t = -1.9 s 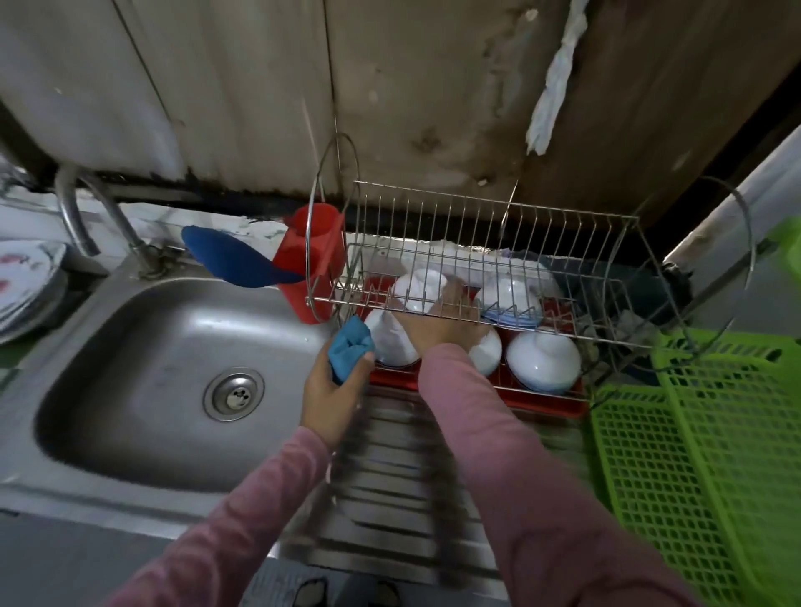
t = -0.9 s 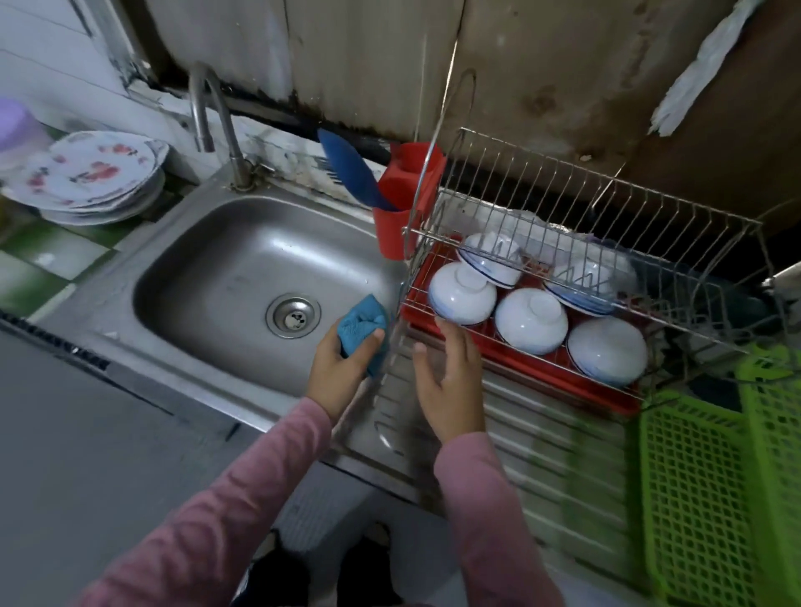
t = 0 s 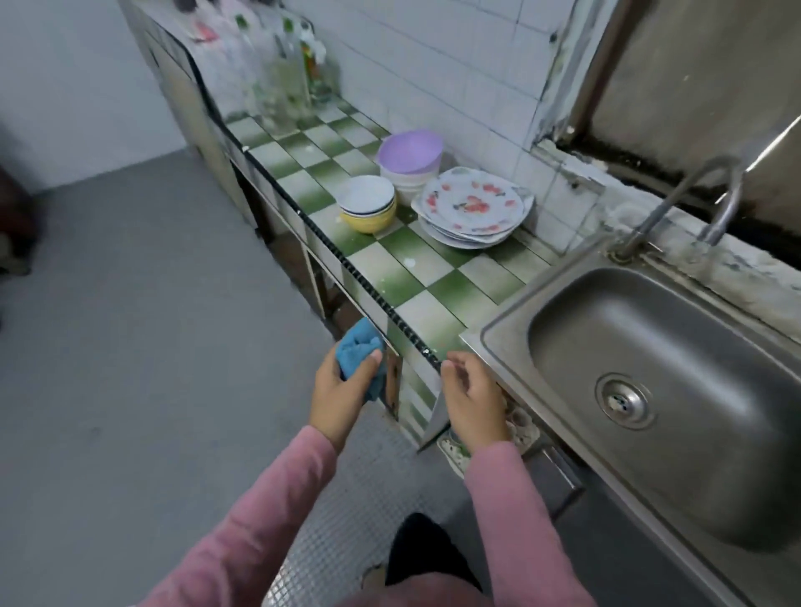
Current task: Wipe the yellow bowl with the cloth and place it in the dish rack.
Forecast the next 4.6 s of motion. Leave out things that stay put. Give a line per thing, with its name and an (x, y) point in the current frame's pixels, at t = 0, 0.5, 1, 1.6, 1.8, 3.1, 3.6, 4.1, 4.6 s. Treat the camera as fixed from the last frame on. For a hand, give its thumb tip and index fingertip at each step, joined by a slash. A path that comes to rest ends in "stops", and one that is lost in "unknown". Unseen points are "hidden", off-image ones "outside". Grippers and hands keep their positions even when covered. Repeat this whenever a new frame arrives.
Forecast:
blue cloth: (360, 352) (307, 232) (316, 165) (327, 140) (325, 141) (346, 141) stops
white bowl with blue stripes: (365, 194) (365, 194) (365, 194) (365, 194) (363, 194) (383, 169) (391, 166) (392, 167) (385, 165)
left hand: (376, 354)/(370, 339) (317, 228)/(313, 223) (325, 163)/(322, 161) (333, 140)/(334, 140) (330, 142)/(333, 141) (352, 141)/(353, 141) stops
right hand: (445, 364)/(443, 357) (395, 249)/(392, 252) (379, 198)/(387, 209) (384, 205)/(395, 210) (383, 205)/(393, 207) (399, 185)/(409, 186) (406, 185)/(414, 185) (405, 188)/(412, 187) (397, 186)/(404, 186)

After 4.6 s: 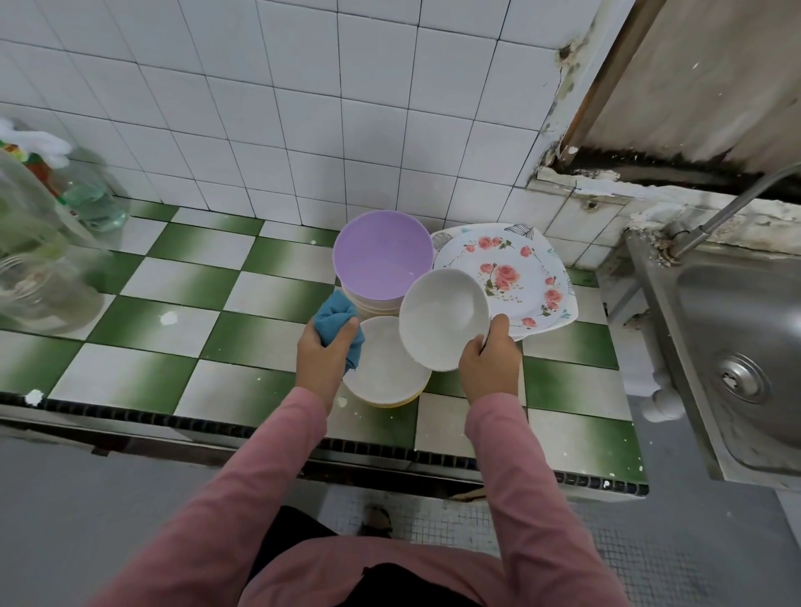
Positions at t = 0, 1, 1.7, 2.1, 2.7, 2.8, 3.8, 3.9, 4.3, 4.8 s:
blue cloth: (337, 322) (335, 322) (333, 319) (334, 315) (384, 291) (407, 303) (424, 309) (430, 307) (458, 345) (408, 288)
white bowl with blue stripes: (444, 319) (432, 314) (433, 297) (437, 302) (441, 309) (441, 310) (421, 315) (416, 315) (436, 321) (437, 325)
left hand: (352, 316)/(338, 308) (352, 318)/(338, 309) (347, 313)/(335, 306) (349, 309)/(336, 302) (399, 300)/(381, 263) (424, 312)/(407, 270) (438, 332)/(425, 285) (445, 331)/(434, 286) (460, 354)/(464, 346) (422, 324)/(420, 271)
right hand: (482, 339)/(485, 330) (477, 339)/(474, 334) (463, 331)/(466, 329) (454, 340)/(482, 307) (479, 302)/(450, 312) (478, 302)/(441, 308) (473, 295)/(442, 297) (472, 296)/(442, 297) (499, 309)/(448, 309) (489, 308)/(433, 303)

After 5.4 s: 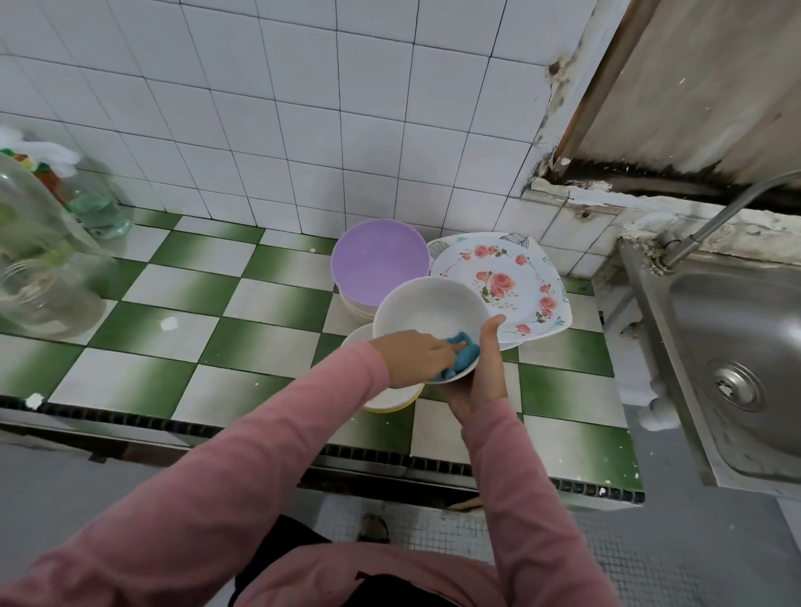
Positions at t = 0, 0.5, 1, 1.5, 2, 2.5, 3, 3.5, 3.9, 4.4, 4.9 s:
blue cloth: (459, 355) (409, 309) (427, 350) (423, 320) (387, 333) (437, 257) (446, 247) (438, 267) (410, 271) (460, 270) (412, 277)
white bowl with blue stripes: (431, 327) (437, 328) (426, 331) (452, 316) (439, 290) (451, 297) (448, 314) (447, 318) (460, 282) (442, 330) (449, 318)
left hand: (444, 359)/(444, 361) (417, 342)/(424, 298) (446, 404)/(455, 347) (448, 342)/(447, 323) (398, 283)/(412, 286) (438, 273)/(446, 236) (455, 269)/(468, 243) (433, 259)/(450, 249) (409, 277)/(405, 248) (447, 264)/(463, 257) (403, 264)/(422, 255)
right hand: (498, 316)/(444, 315) (484, 303)/(449, 310) (492, 312)/(434, 314) (511, 307)/(458, 316) (482, 312)/(474, 296) (491, 270)/(463, 273) (479, 265)/(458, 260) (489, 279)/(469, 275) (507, 280)/(481, 266) (470, 294)/(452, 285) (503, 291)/(484, 280)

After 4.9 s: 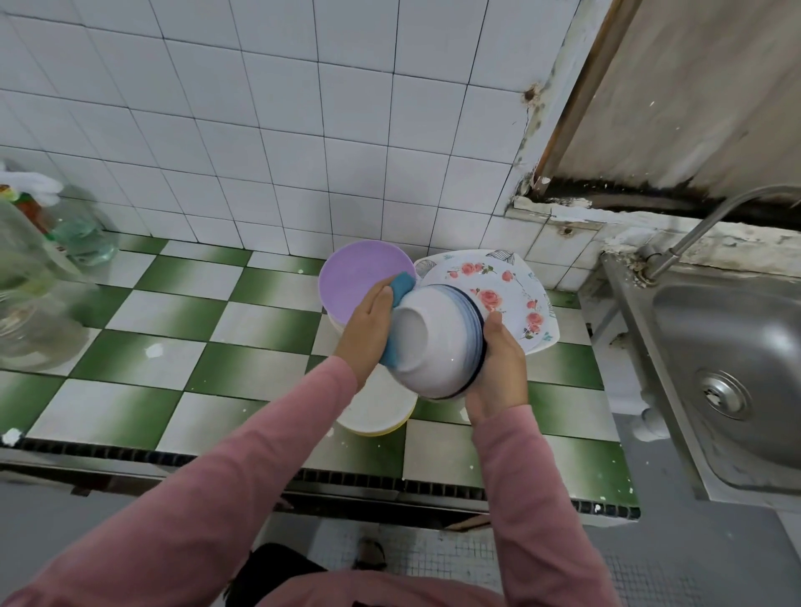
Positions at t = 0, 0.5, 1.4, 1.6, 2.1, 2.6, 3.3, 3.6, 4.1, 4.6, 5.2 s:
blue cloth: (398, 300) (414, 321) (383, 305) (379, 299) (457, 345) (456, 369) (514, 396) (645, 480) outside outside outside
white bowl with blue stripes: (436, 340) (444, 326) (443, 342) (455, 347) (436, 338) (466, 337) (596, 465) (705, 583) outside outside outside
left hand: (388, 287)/(407, 277) (427, 373)/(439, 319) (407, 312)/(401, 291) (379, 285)/(383, 278) (467, 371)/(467, 324) (476, 350)/(475, 358) (485, 373)/(522, 374) (642, 461)/(662, 458) outside outside outside
right hand: (488, 312)/(469, 301) (470, 321)/(454, 304) (477, 332)/(426, 328) (492, 334)/(448, 329) (485, 335)/(442, 324) (510, 335)/(461, 326) (676, 496)/(607, 449) outside/(725, 580) outside outside outside

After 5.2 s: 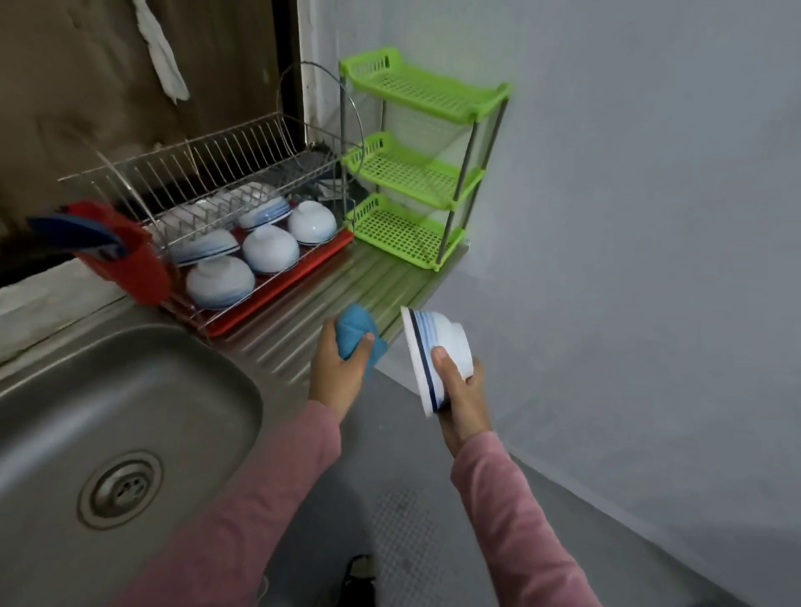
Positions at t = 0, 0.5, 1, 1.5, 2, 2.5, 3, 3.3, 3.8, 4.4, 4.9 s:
blue cloth: (359, 333) (348, 246) (352, 224) (344, 234) (279, 320) outside outside hidden hidden hidden hidden
white bowl with blue stripes: (436, 359) (404, 253) (405, 238) (406, 225) (406, 225) hidden hidden hidden hidden hidden hidden
left hand: (368, 333)/(358, 319) (358, 247)/(346, 236) (361, 224)/(346, 216) (351, 234)/(339, 225) (291, 311)/(276, 313) outside unknown
right hand: (432, 353)/(443, 346) (397, 235)/(421, 242) unknown

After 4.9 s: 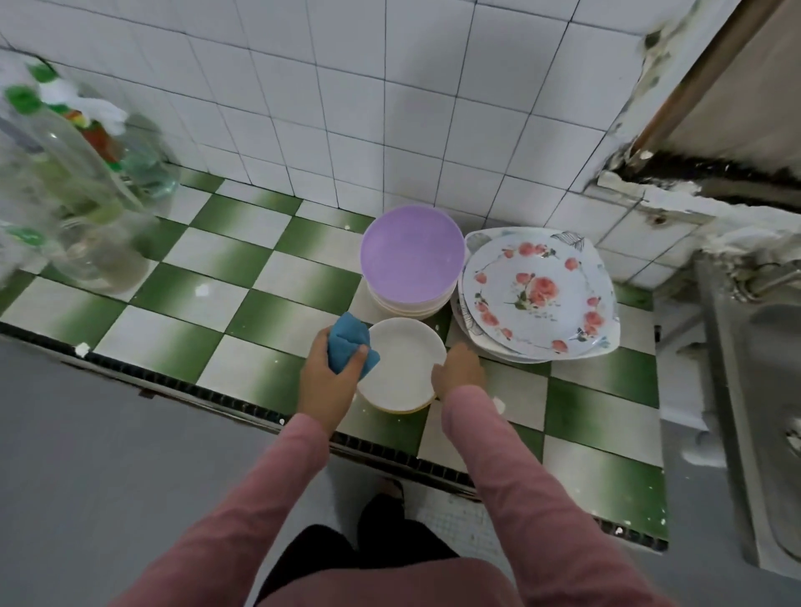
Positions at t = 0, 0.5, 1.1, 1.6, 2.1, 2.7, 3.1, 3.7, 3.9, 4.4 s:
blue cloth: (350, 343) (346, 322) (341, 311) (347, 313) (358, 312) (369, 311) (370, 309) (361, 307) stops
small white bowl: (402, 364) (401, 365) (404, 352) (421, 352) (453, 344) (463, 328) (463, 322) (450, 322) (454, 319) (458, 314)
left hand: (363, 346)/(351, 331) (357, 326)/(347, 315) (351, 313)/(340, 302) (357, 316)/(347, 304) (369, 315)/(357, 302) (379, 314)/(369, 300) (380, 313)/(370, 297) (371, 310)/(361, 295) stops
right hand: (442, 365)/(453, 358) (444, 365)/(452, 340) (450, 354)/(443, 328) (467, 351)/(463, 323) (502, 346)/(503, 316) (507, 346)/(511, 321) (505, 345)/(510, 334) (490, 346)/(500, 320) (491, 344)/(495, 325) (487, 345)/(510, 326)

